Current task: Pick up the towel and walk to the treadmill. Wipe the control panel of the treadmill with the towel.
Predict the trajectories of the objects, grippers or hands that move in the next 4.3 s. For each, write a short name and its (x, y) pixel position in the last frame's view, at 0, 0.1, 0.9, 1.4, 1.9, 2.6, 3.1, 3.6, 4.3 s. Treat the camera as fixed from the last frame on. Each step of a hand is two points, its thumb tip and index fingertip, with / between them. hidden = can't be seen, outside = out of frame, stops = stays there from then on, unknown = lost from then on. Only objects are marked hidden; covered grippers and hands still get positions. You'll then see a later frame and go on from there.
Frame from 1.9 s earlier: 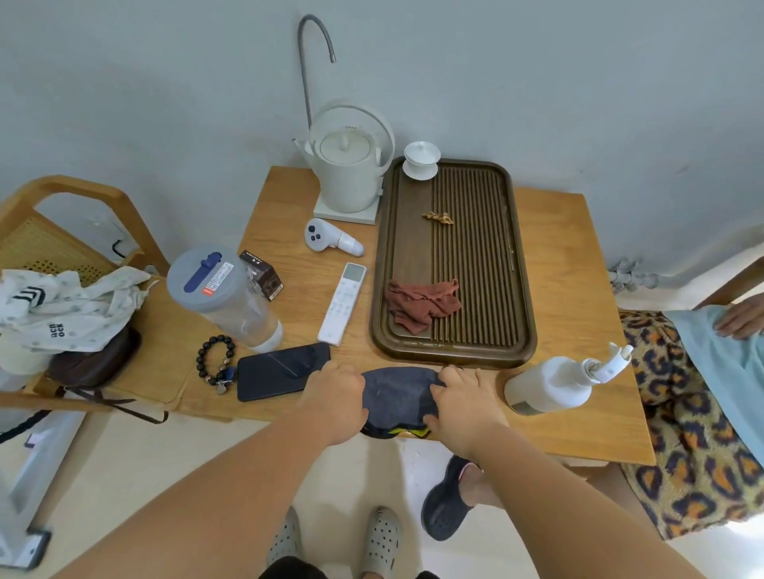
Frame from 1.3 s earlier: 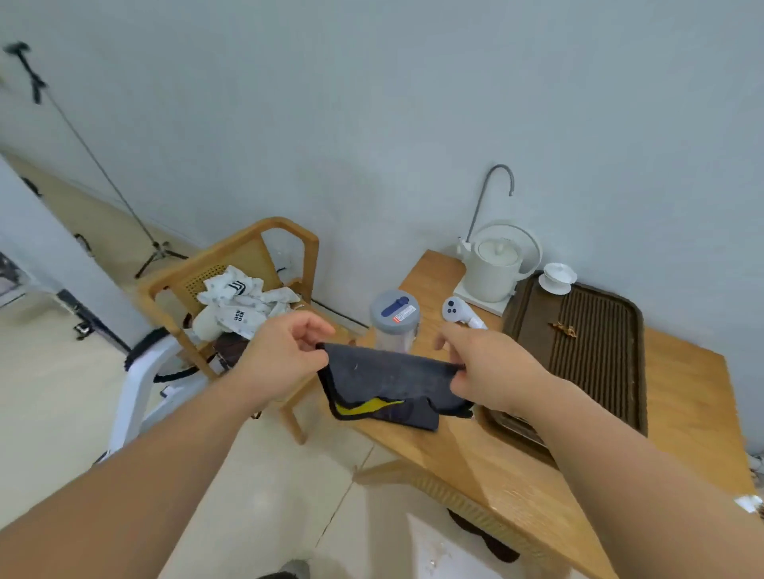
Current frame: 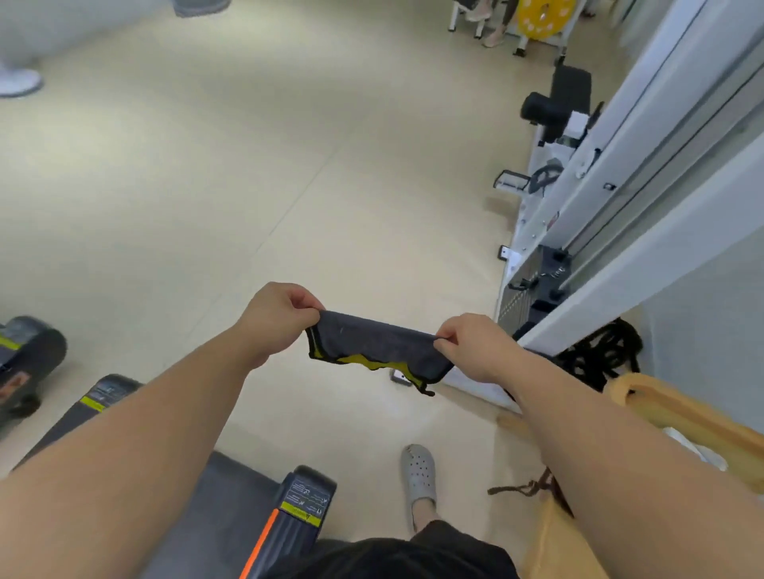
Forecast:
gray and yellow towel: (377, 347) (370, 322) (163, 232) outside outside hidden hidden hidden hidden
left hand: (306, 317)/(322, 317) (296, 308)/(313, 305) (89, 267)/(97, 257) outside outside unknown
right hand: (442, 337)/(443, 350) (425, 306)/(428, 317) (202, 187)/(204, 197) outside outside unknown

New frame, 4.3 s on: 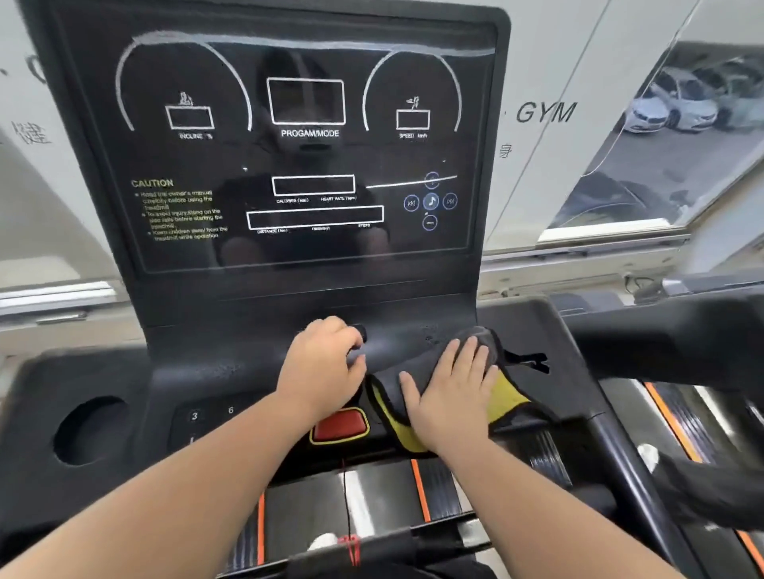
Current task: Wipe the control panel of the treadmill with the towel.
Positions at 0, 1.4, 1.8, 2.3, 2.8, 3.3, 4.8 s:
gray and yellow towel: (449, 392) (452, 368) (469, 387) (444, 389) (448, 375) (468, 388) (468, 370)
left hand: (356, 359)/(354, 353) (336, 378)/(333, 350) (334, 365)/(334, 349) (332, 364)/(336, 344) (328, 379)/(335, 344) (327, 377)/(335, 345) (290, 424)/(256, 404)
right hand: (406, 371)/(456, 350) (401, 376)/(431, 317) (446, 443)/(431, 379) (402, 426)/(389, 378) (391, 382)/(414, 330) (432, 415)/(429, 367) (422, 379)/(427, 331)

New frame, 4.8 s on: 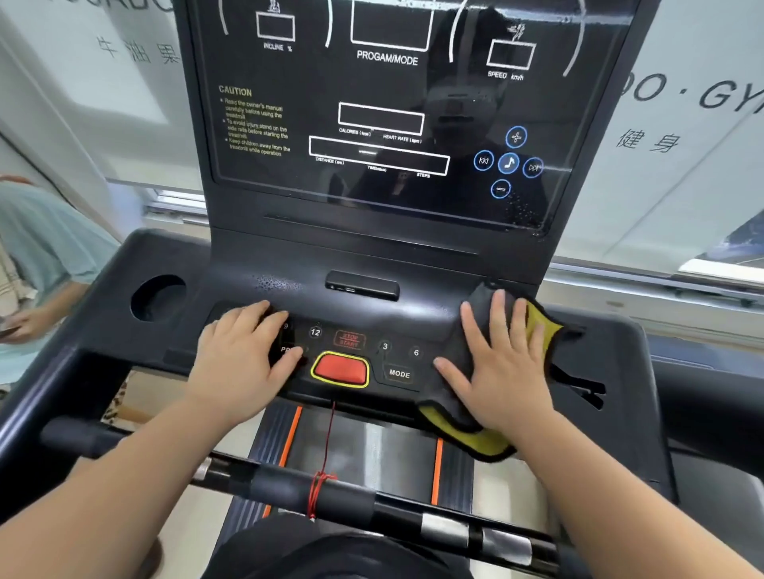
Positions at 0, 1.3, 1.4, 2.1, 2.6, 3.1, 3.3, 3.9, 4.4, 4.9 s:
gray and yellow towel: (495, 368) (270, 347) (297, 353) (252, 343) (233, 320) (274, 329) (244, 320) (263, 315) (268, 333) (227, 338)
left hand: (295, 349)/(278, 324) (198, 316)/(213, 306) (197, 312)/(214, 307) (184, 306)/(213, 301) (166, 290)/(179, 264) (170, 295)/(180, 266) (160, 291)/(179, 266) stops
right hand: (439, 357)/(467, 314) (198, 366)/(259, 317) (242, 361)/(303, 317) (180, 367)/(241, 316) (166, 316)/(232, 270) (222, 314)/(282, 278) (185, 311)/(242, 269) (209, 304)/(262, 263) (228, 377)/(241, 325) (183, 406)/(184, 347)

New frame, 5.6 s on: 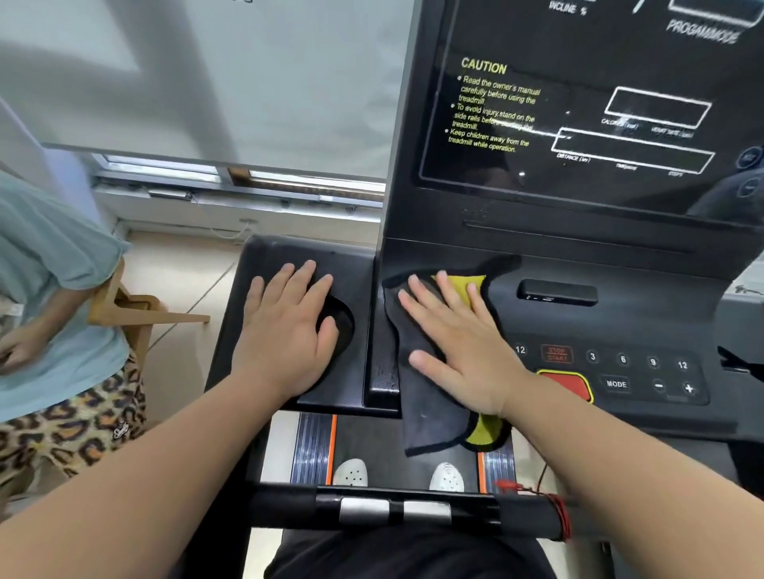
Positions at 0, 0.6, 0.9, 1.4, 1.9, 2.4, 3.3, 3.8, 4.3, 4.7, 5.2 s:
gray and yellow towel: (445, 356) (455, 366) (398, 367) (441, 363) (486, 364) (498, 364) (469, 368) (471, 375) (456, 378) (511, 379) (489, 380)
left hand: (327, 317)/(324, 281) (326, 320)/(324, 279) (327, 319)/(323, 279) (328, 322)/(324, 280) (324, 322)/(322, 281) (325, 323)/(321, 283) (472, 408)/(465, 383) (391, 352)/(407, 336) (367, 346)/(374, 320) (343, 349)/(339, 313) (336, 322)/(324, 284)
right hand: (408, 353)/(401, 294) (423, 344)/(429, 301) (346, 399)/(349, 345) (368, 386)/(397, 324) (437, 339)/(477, 296) (455, 365)/(469, 314) (492, 372)/(490, 325) (506, 378)/(498, 344) (385, 373)/(435, 311) (454, 383)/(478, 320) (435, 405)/(444, 348)

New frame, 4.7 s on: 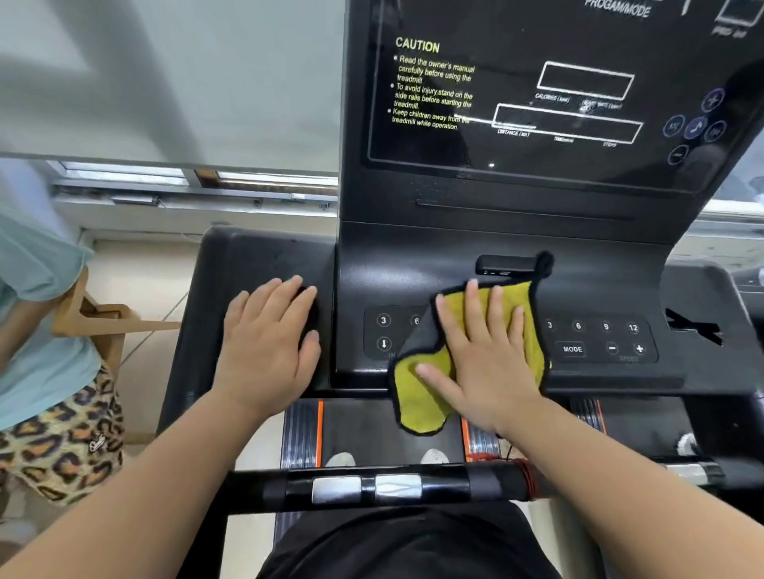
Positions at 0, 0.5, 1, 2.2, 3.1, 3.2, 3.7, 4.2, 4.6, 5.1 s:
gray and yellow towel: (473, 351) (454, 354) (404, 346) (406, 307) (506, 94) (509, 37) (444, 153) outside (451, 149) outside
left hand: (308, 333)/(304, 300) (299, 308)/(288, 273) (297, 304)/(290, 275) (328, 236)/(336, 183) (353, 122)/(350, 71) (351, 126)/(350, 72) (372, 7)/outside (339, 10)/outside outside outside
right hand: (418, 358)/(441, 298) (403, 382)/(411, 327) (356, 377)/(348, 324) (351, 313)/(356, 237) (441, 51)/outside (427, 0)/outside (391, 182)/(377, 107) outside (398, 178)/(369, 95) outside

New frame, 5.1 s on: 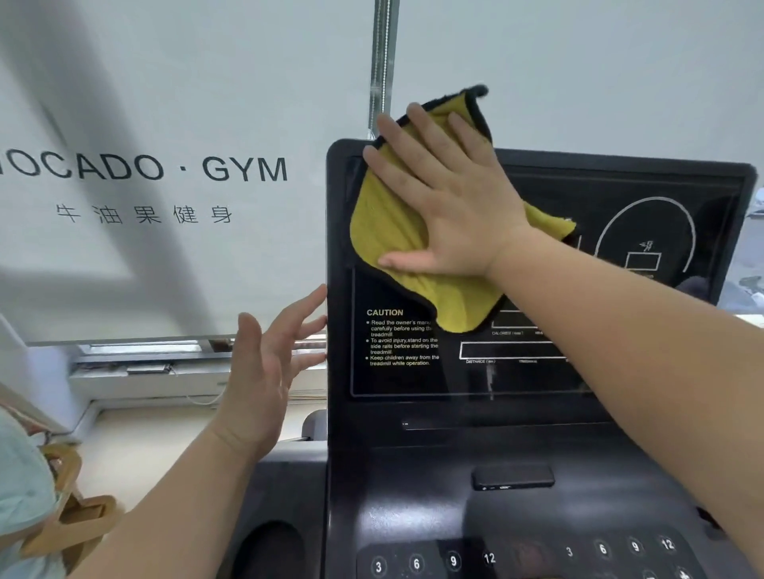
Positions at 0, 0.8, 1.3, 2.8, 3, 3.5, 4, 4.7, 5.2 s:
gray and yellow towel: (439, 217) (445, 228) (415, 361) (440, 240) (435, 303) (578, 262) (558, 341) (606, 296) (700, 243)
left hand: (257, 308)/(330, 289) (269, 310)/(330, 290) (274, 313)/(325, 291) (311, 318)/(330, 286) (324, 314)/(326, 284) (370, 325)/(337, 286) (480, 340)/(417, 282) (535, 391)/(490, 326) (559, 400)/(510, 333)
right hand: (379, 251)/(375, 141) (382, 262)/(380, 149) (356, 384)/(369, 288) (378, 213)/(430, 140) (376, 306)/(372, 234) (516, 235)/(594, 161) (501, 353)/(499, 284) (546, 303)/(556, 228) (641, 251)/(661, 169)

